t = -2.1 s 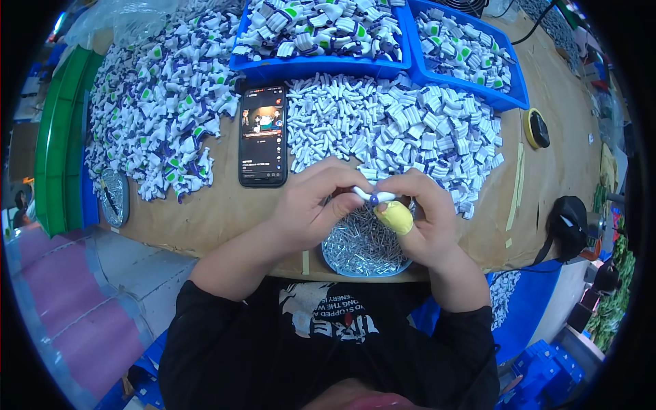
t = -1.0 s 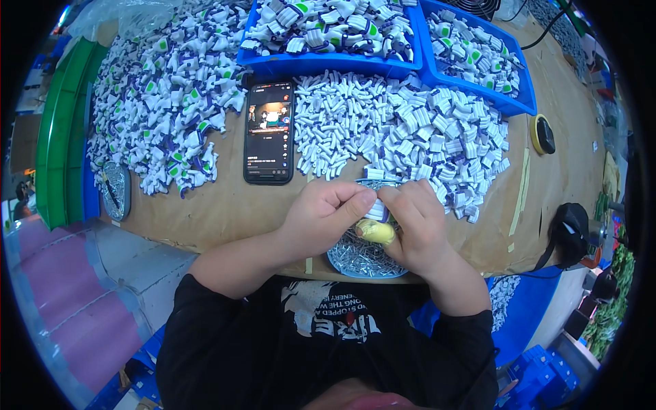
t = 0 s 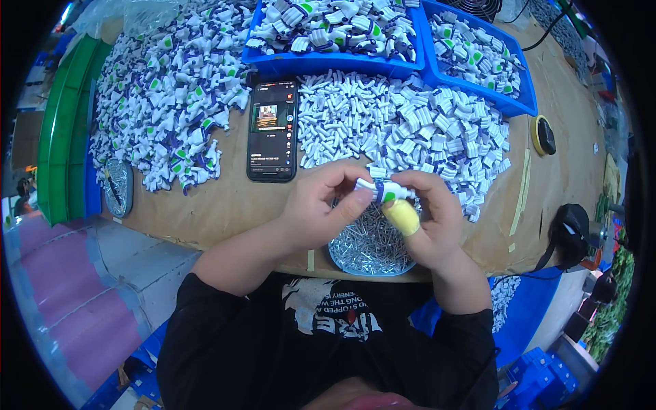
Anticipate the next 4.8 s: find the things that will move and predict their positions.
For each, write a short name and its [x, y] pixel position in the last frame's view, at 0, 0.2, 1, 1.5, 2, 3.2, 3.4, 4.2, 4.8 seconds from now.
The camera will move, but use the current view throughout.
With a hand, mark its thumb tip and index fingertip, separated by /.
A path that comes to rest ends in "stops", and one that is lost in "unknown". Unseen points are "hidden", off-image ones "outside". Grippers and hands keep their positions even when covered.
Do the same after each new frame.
white, purple and green toy hand: [383, 191] [382, 191] [371, 203] [372, 202] [478, 111] hidden hidden hidden hidden
white, purple and green toy palm: hidden hidden hidden hidden hidden hidden [199, 102] [372, 170] [377, 187]
left hand: [367, 194]/[368, 186] [371, 206]/[376, 170] [366, 213]/[375, 182] [368, 213]/[375, 183] [360, 194]/[357, 151] [215, 113]/[218, 103] [202, 101]/[200, 90] [360, 190]/[361, 174] [370, 208]/[370, 196]
right hand: [387, 210]/[395, 179] [400, 205]/[398, 179] [392, 213]/[385, 205] [391, 214]/[384, 200] [485, 170]/[476, 125] [373, 248]/[361, 240] [376, 247]/[363, 239] [398, 202]/[395, 187] [385, 213]/[390, 198]

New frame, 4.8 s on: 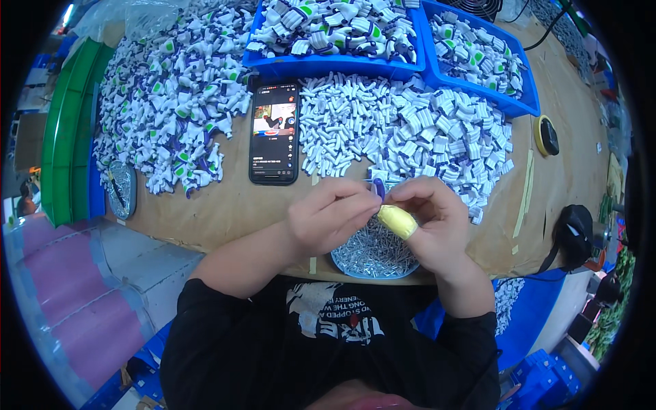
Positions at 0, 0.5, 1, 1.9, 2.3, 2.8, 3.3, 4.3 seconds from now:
white, purple and green toy palm: [378, 190] [368, 187] [448, 140] [472, 146] [420, 193] [393, 195] [380, 200] [393, 197]
white ribbed toy finger block: hidden hidden hidden [425, 173] [380, 196] [363, 200] [366, 193] [372, 180]
small white toy finger: hidden hidden hidden [367, 175] [373, 186] [368, 182] [372, 193] [380, 192]
small metal pin: [382, 202] [376, 209] [407, 193] [460, 164] [414, 216] [390, 207] [379, 205] hidden
left hand: [372, 211]/[371, 199] [366, 205]/[365, 195] [342, 168]/[339, 144] [363, 184]/[360, 173] [368, 198]/[367, 185] [360, 190]/[362, 172] [364, 203]/[361, 190] [357, 179]/[364, 159]
right hand: [386, 216]/[391, 201] [379, 229]/[385, 219] [426, 173]/[455, 126] [442, 174]/[476, 128] [397, 232]/[427, 163] [386, 215]/[385, 171] [386, 220]/[374, 181] [391, 210]/[392, 178]

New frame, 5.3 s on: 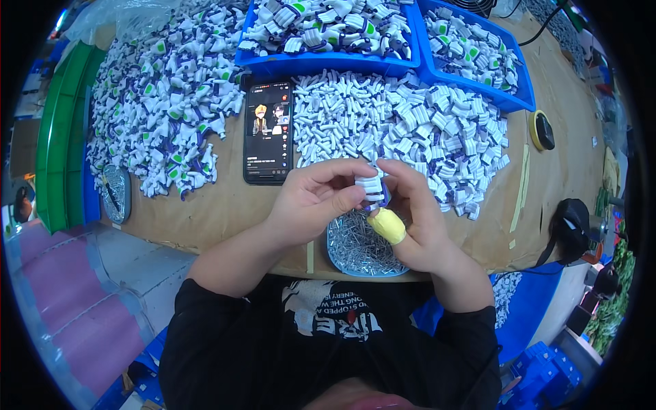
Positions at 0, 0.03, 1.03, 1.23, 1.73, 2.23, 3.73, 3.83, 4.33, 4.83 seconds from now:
white, purple and green toy palm: [382, 192] [382, 192] [384, 229] [384, 241] [390, 233] [386, 201] [380, 198] [379, 196] hidden hidden
white ribbed toy finger block: [369, 186] [369, 186] [368, 232] [369, 242] [376, 235] [362, 199] [364, 194] [362, 192] hidden hidden
left hand: [358, 197]/[368, 171] [357, 199]/[369, 172] [365, 220]/[357, 239] [362, 230]/[361, 249] [374, 226]/[364, 242] [369, 209]/[358, 198] [354, 193]/[363, 179] [349, 190]/[360, 179] [255, 108]/[260, 103] [237, 112]/[233, 96]
right hand: [376, 214]/[381, 166] [374, 214]/[378, 166] [367, 259]/[375, 214] [370, 262]/[375, 228] [363, 273]/[375, 220] [373, 220]/[377, 190] [384, 208]/[382, 184] [384, 208]/[381, 183] [520, 169]/[506, 111] [375, 249]/[354, 239]

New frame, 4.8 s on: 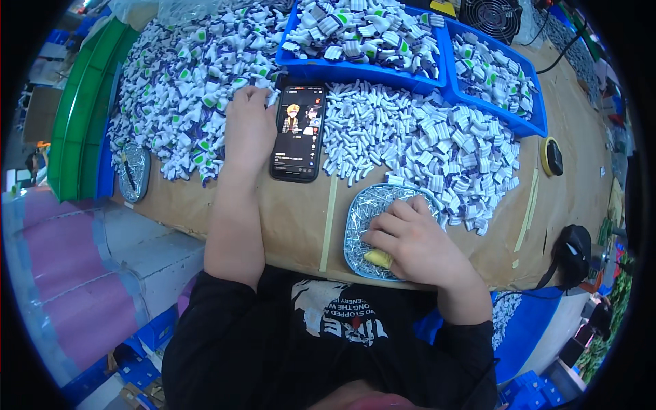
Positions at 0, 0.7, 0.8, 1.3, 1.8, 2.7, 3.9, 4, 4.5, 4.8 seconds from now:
white, purple and green toy palm: hidden [268, 106] [268, 105] [377, 174] [395, 192] [451, 159] [454, 170] [454, 171] [422, 226] [412, 198]
small metal pin: hidden hidden hidden hidden [399, 208] hidden [444, 182] [445, 183] hidden hidden
left hand: [270, 109]/[267, 93] [265, 110]/[264, 98] [265, 108]/[263, 96] [369, 175]/[360, 143] [388, 211]/[391, 195] [364, 173]/[372, 157] [369, 181]/[372, 172] [369, 180]/[371, 170] [379, 180]/[387, 184] [377, 185]/[384, 184]
right hand: [388, 253]/[370, 241] [394, 255]/[375, 246] [392, 255]/[375, 246] [382, 254]/[380, 243] [402, 219]/[409, 210] [435, 193]/[458, 144] [433, 188]/[462, 149] [435, 189]/[462, 149] [403, 244]/[427, 189] [406, 214]/[412, 172]

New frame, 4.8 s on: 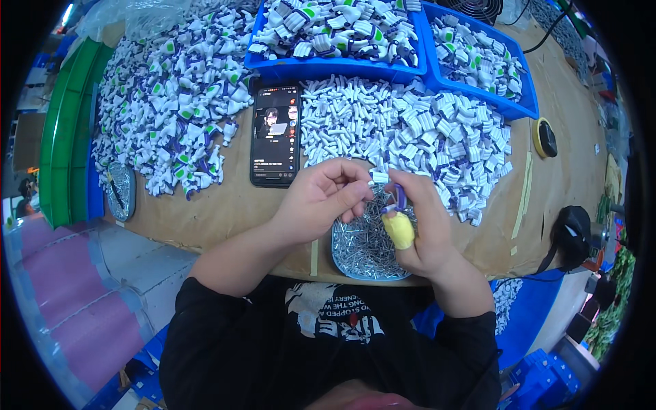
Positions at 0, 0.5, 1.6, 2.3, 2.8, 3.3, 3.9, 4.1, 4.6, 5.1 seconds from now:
white, purple and green toy palm: [397, 197] [383, 196] [391, 204] [388, 203] [381, 209] [383, 207] [383, 210] [383, 211] [383, 214] [383, 242]
white ribbed toy finger block: hidden hidden [349, 199] [350, 187] [363, 199] [360, 199] [362, 202] [363, 203] [368, 211] [370, 244]
small white toy finger: [370, 184] [372, 192] [376, 196] [378, 200] [369, 213] hidden hidden hidden hidden hidden
left hand: [359, 185]/[366, 183] [367, 200]/[368, 187] [366, 208]/[375, 192] [359, 193]/[365, 161] [359, 202]/[380, 168] [359, 204]/[374, 177] [372, 224]/[390, 212] [365, 214]/[381, 204] [362, 220]/[372, 203] [366, 243]/[355, 241]
right hand: [391, 214]/[394, 170] [389, 217]/[380, 172] [388, 217]/[384, 189] [387, 218]/[389, 192] [380, 224]/[377, 203] [378, 228]/[381, 197] [384, 230]/[384, 191] [379, 226]/[375, 181] [375, 231]/[371, 198] [374, 253]/[373, 222]

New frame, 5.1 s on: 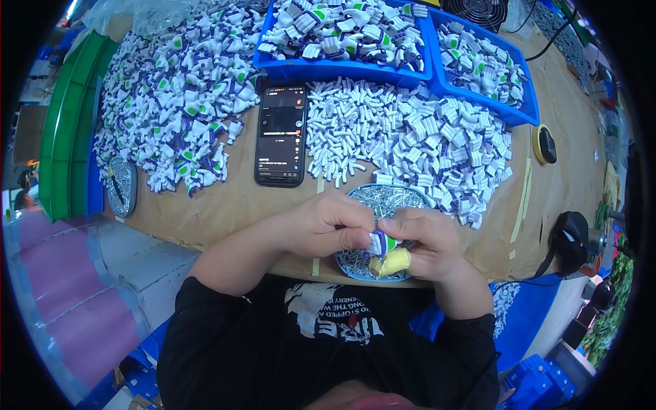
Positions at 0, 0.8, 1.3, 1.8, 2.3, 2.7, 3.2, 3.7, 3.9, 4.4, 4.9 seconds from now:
white, purple and green toy palm: [387, 243] [392, 236] [391, 227] hidden hidden hidden hidden hidden hidden hidden hidden
white, purple and green toy palm: hidden hidden hidden [241, 105] [293, 104] [384, 180] [382, 180] [384, 184] [384, 185] [385, 189] [383, 192]
white ribbed toy finger block: [374, 244] [379, 238] [374, 225] hidden hidden hidden hidden hidden hidden hidden hidden
left hand: [371, 243]/[359, 241] [378, 230]/[375, 243] [370, 220]/[358, 230] [241, 108]/[241, 100] [286, 116]/[284, 103] [375, 196]/[376, 181] [374, 198]/[375, 183] [374, 206]/[376, 189] [374, 205]/[376, 189] [374, 210]/[377, 193] [373, 209]/[374, 197]
right hand: [378, 253]/[378, 222] [361, 275]/[377, 220] [369, 243]/[380, 212] [456, 228]/[443, 142] [377, 249]/[364, 238] [381, 248]/[367, 239] [388, 232]/[376, 220] [397, 224]/[377, 202] [398, 225]/[385, 204] [393, 219]/[393, 207] [390, 223]/[392, 211]

